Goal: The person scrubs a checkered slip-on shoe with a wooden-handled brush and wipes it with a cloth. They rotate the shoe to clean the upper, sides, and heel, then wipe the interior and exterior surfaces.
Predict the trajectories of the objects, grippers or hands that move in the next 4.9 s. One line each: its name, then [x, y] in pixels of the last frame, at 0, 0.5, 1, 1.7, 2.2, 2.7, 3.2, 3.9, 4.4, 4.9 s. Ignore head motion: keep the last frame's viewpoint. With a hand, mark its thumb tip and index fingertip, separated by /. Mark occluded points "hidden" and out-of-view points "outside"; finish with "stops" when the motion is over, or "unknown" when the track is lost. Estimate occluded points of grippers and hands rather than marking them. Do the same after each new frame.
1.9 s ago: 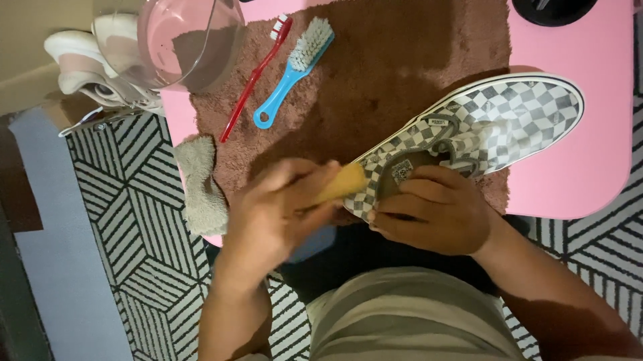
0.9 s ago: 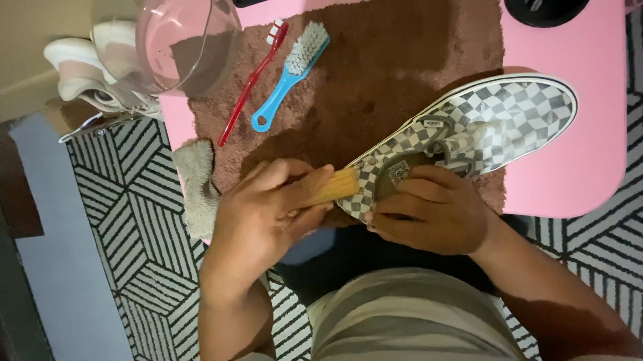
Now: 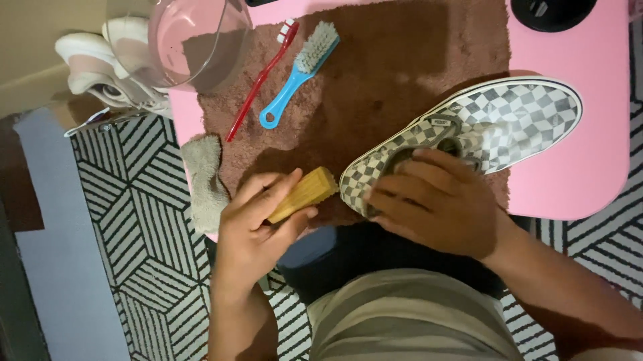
checkered slip-on shoe: [466, 134] [489, 118] [441, 143] [454, 143] [453, 143] [455, 142] [455, 142] [431, 133] [439, 132] [438, 133]
wooden-handled scrub brush: [304, 195] [282, 186] [334, 151] [357, 166] [374, 168] [384, 171] [408, 170] [355, 157] [376, 153] [390, 156]
left hand: [312, 210]/[299, 171] [285, 197]/[271, 167] [331, 173]/[316, 138] [351, 187]/[337, 153] [363, 190]/[356, 160] [376, 193]/[370, 163] [393, 194]/[395, 157] [350, 176]/[335, 144] [369, 174]/[355, 138] [384, 178]/[371, 141]
right hand: [368, 213]/[371, 197] [354, 128]/[354, 96] [358, 113]/[350, 108] [358, 111]/[346, 103] [360, 112]/[348, 102] [361, 111]/[347, 103] [359, 110]/[347, 105] [445, 132]/[437, 105] [446, 128]/[440, 102] [444, 127]/[438, 101]

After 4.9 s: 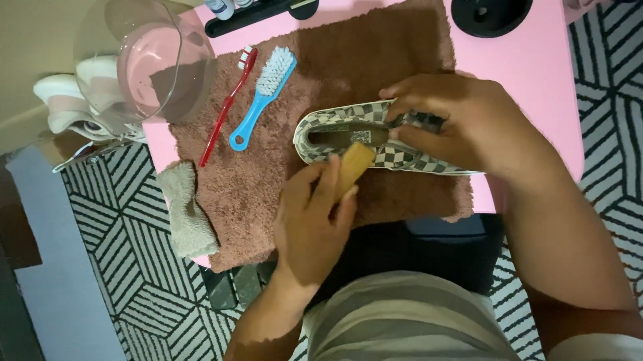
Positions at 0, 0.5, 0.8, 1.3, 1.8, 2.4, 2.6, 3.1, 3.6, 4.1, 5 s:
checkered slip-on shoe: [394, 143] [391, 144] [389, 146] [373, 154] [371, 156] [370, 159] stops
wooden-handled scrub brush: [352, 169] [356, 173] [286, 194] [224, 207] [228, 215] stops
small grey cloth: [186, 211] [186, 211] [186, 211] [186, 211] [173, 201] [213, 209] [294, 182] [327, 167] [375, 189] [329, 169] [333, 174]
left hand: [350, 190]/[332, 157] [349, 197]/[336, 171] [289, 212]/[262, 187] [227, 220]/[198, 204] [193, 214]/[171, 205] [222, 225]/[199, 198] [290, 204]/[281, 178] [337, 192]/[334, 169] [367, 217]/[376, 190] [344, 197]/[337, 172] [344, 201]/[346, 175]
right hand: [398, 137]/[390, 114] [397, 136]/[389, 119] [398, 138]/[389, 127] [376, 136]/[367, 136] [348, 144]/[337, 130] [346, 151]/[344, 153] [342, 149]/[347, 150] [348, 141]/[348, 146] [342, 145]/[344, 152] stops

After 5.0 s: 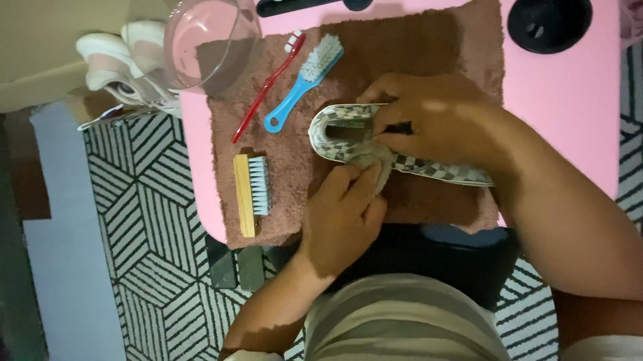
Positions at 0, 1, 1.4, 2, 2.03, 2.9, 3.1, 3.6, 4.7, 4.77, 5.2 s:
checkered slip-on shoe: [404, 158] [454, 132] [408, 164] [452, 132] [452, 132] [426, 164] [425, 163] [427, 163] [420, 163] stops
wooden-handled scrub brush: [251, 193] [251, 193] [251, 193] [252, 183] [254, 183] [297, 148] [305, 154] [303, 150] [312, 164] [324, 165] [334, 169]
small grey cloth: [372, 163] [209, 168] [206, 176] [214, 186] stops
left hand: [371, 194]/[379, 169] [225, 189]/[190, 159] [210, 192]/[185, 167] [258, 192]/[235, 178] [259, 192]/[235, 178] [302, 161]/[279, 134] [312, 173]/[287, 143] [313, 167]/[287, 139] [322, 180]/[299, 160] [328, 180]/[313, 162] [336, 190]/[332, 168]
right hand: [379, 139]/[380, 143] [330, 162]/[315, 156] [347, 132]/[322, 127] [338, 134]/[328, 123] [338, 134]/[329, 122] [342, 137]/[334, 125] [341, 138]/[335, 124] [346, 138]/[335, 123] [333, 125]/[325, 115] stops

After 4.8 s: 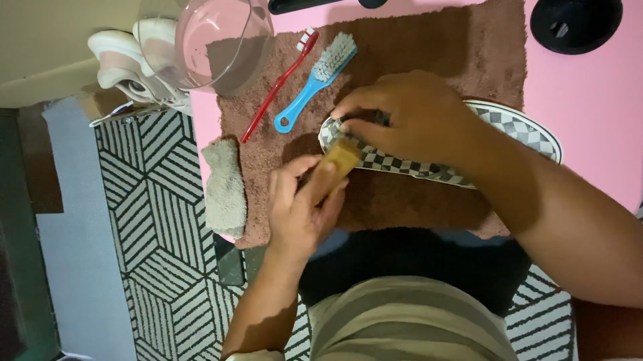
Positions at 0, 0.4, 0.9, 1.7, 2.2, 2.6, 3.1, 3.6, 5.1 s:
wooden-handled scrub brush: [335, 166] [345, 170] [328, 160] [337, 167] [324, 153] [329, 156] [319, 154] [318, 157] [344, 165]
left hand: [339, 182]/[324, 164] [347, 192]/[344, 171] [332, 179]/[320, 161] [343, 191]/[329, 166] [321, 173]/[309, 155] [327, 177]/[319, 163] [320, 169]/[307, 154] [323, 171]/[303, 158] [343, 182]/[330, 161]

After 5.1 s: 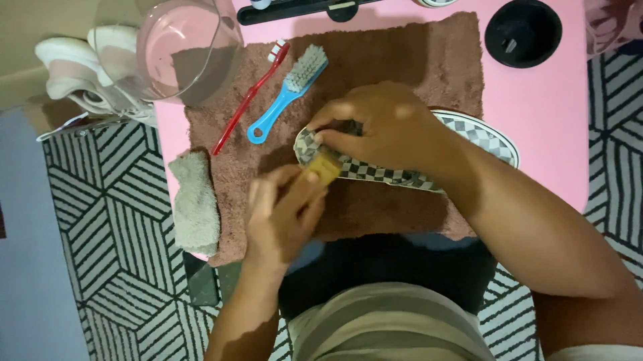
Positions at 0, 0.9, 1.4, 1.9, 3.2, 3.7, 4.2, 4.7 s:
checkered slip-on shoe: [404, 173] [407, 173] [404, 173] [408, 171] [406, 174] [396, 173] [402, 157] [405, 152]
wooden-handled scrub brush: [320, 174] [278, 163] [271, 160] [279, 157] [313, 177] [246, 199] [241, 189] [238, 183]
left hand: [320, 192]/[305, 171] [290, 178]/[264, 155] [282, 172]/[257, 145] [286, 169]/[262, 140] [319, 197]/[302, 170] [250, 209]/[225, 183] [247, 198]/[223, 179] [243, 189]/[222, 169]
right hand: [320, 135]/[312, 128] [319, 137]/[314, 123] [318, 136]/[312, 124] [319, 135]/[313, 123] [322, 133]/[314, 124] [319, 118]/[319, 112] [386, 54]/[389, 64] [383, 50]/[384, 51]

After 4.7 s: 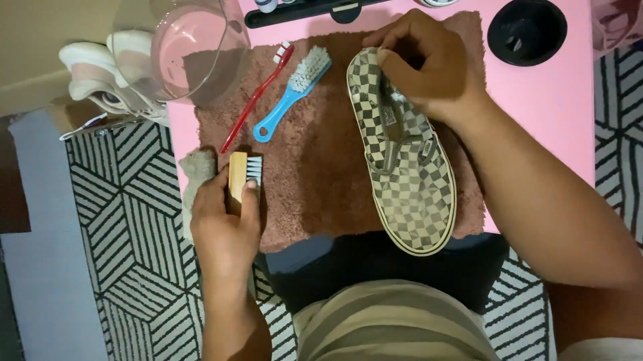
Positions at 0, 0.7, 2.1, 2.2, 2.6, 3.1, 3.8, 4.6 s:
checkered slip-on shoe: [404, 150] [405, 153] [401, 134] [401, 135] [402, 138] stops
wooden-handled scrub brush: [243, 179] [298, 162] [370, 149] [365, 132] [368, 136] [367, 129] [370, 156] [368, 145]
left hand: [248, 185]/[228, 166] [305, 177]/[286, 140] [364, 168]/[368, 130] [361, 154]/[362, 113] [362, 162]/[365, 113] [363, 151]/[365, 107] [367, 176]/[374, 132] [364, 164]/[370, 126]
right hand: [381, 51]/[383, 51] [385, 47]/[371, 41] [386, 41]/[366, 44] stops

